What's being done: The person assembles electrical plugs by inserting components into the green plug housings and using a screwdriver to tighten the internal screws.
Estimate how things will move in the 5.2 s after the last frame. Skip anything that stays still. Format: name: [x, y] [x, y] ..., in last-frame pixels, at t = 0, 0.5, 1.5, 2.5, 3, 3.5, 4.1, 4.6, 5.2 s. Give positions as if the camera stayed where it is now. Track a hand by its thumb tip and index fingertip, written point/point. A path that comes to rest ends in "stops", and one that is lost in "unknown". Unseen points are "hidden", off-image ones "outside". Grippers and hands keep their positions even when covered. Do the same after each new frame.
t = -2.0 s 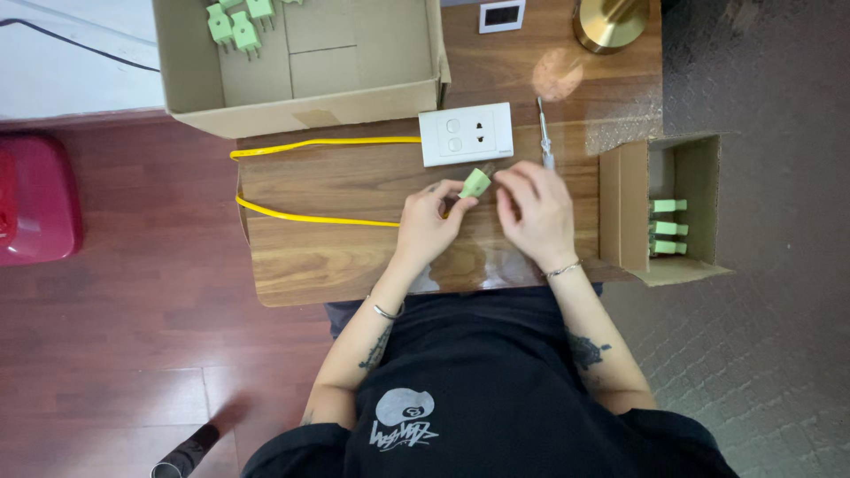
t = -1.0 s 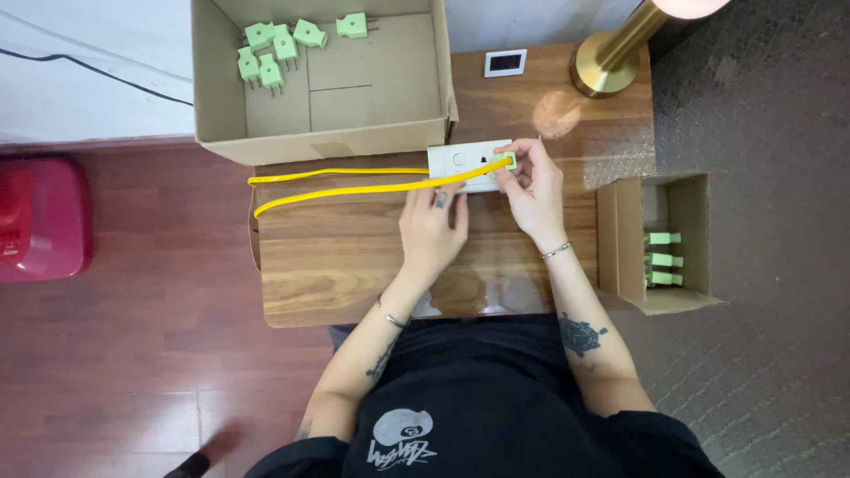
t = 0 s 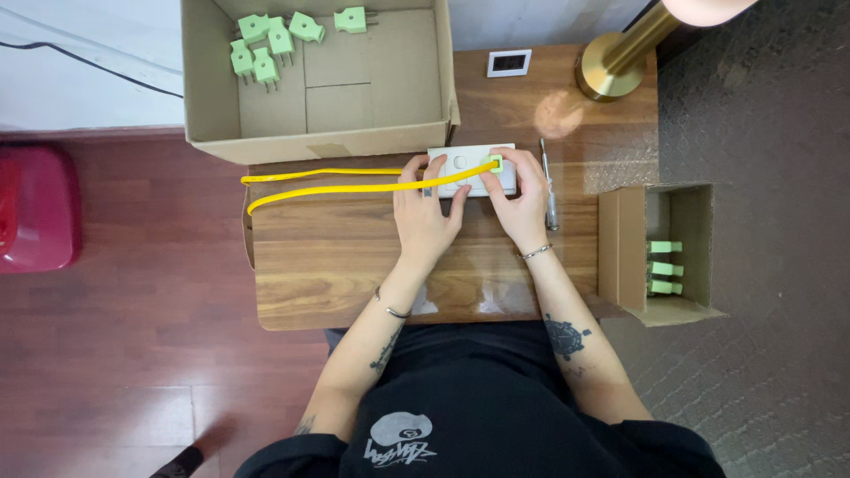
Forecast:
left hand: [466, 186]/[444, 157] [465, 185]/[456, 159] [462, 185]/[458, 161] [458, 184]/[448, 156] [456, 171]/[441, 153] [460, 173]/[439, 153] [460, 174]/[442, 154] [455, 172]/[441, 157] [477, 192]/[447, 159]

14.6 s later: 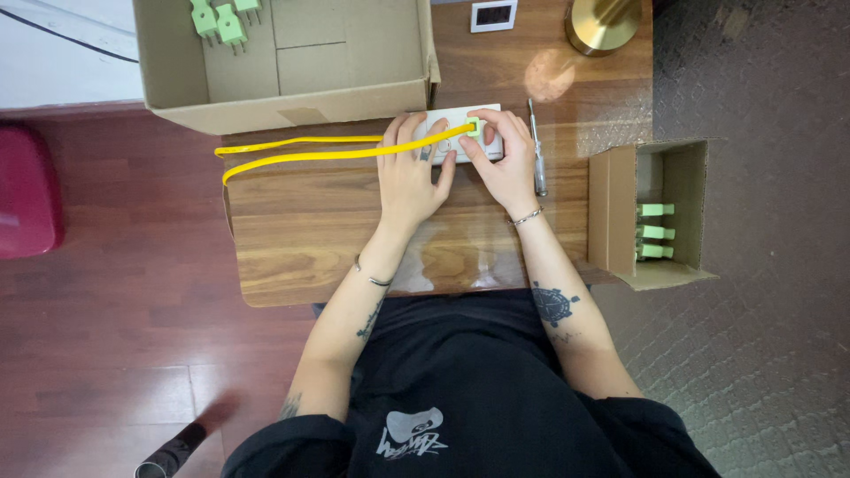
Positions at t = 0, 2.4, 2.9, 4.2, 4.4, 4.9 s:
clear-handled tester screwdriver: [537, 147] [563, 96] [538, 177] [550, 139] stops
left hand: [452, 151]/[445, 120] [575, 116]/[570, 121] [572, 112]/[574, 109] [452, 158]/[440, 127] stops

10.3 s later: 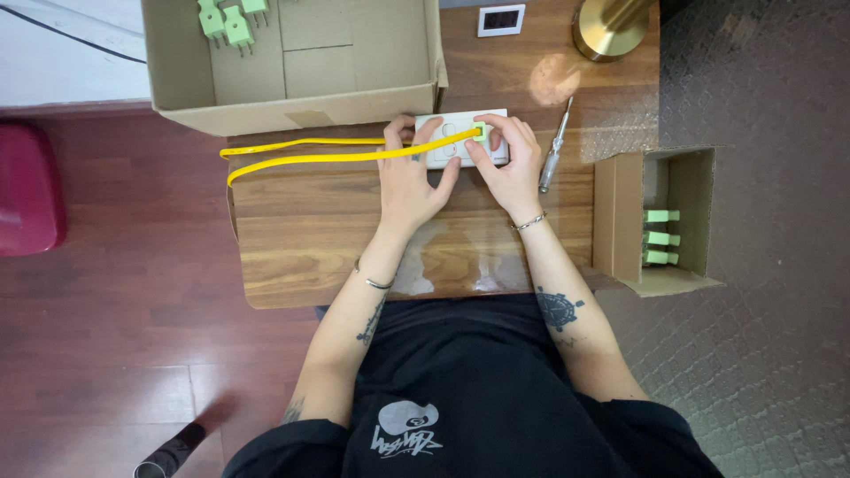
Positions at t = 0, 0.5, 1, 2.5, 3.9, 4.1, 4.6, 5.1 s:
left hand: [459, 163]/[442, 120] [448, 148]/[431, 113] [449, 148]/[433, 115] [450, 149]/[430, 113] [456, 157]/[429, 121] [464, 166]/[434, 123] stops

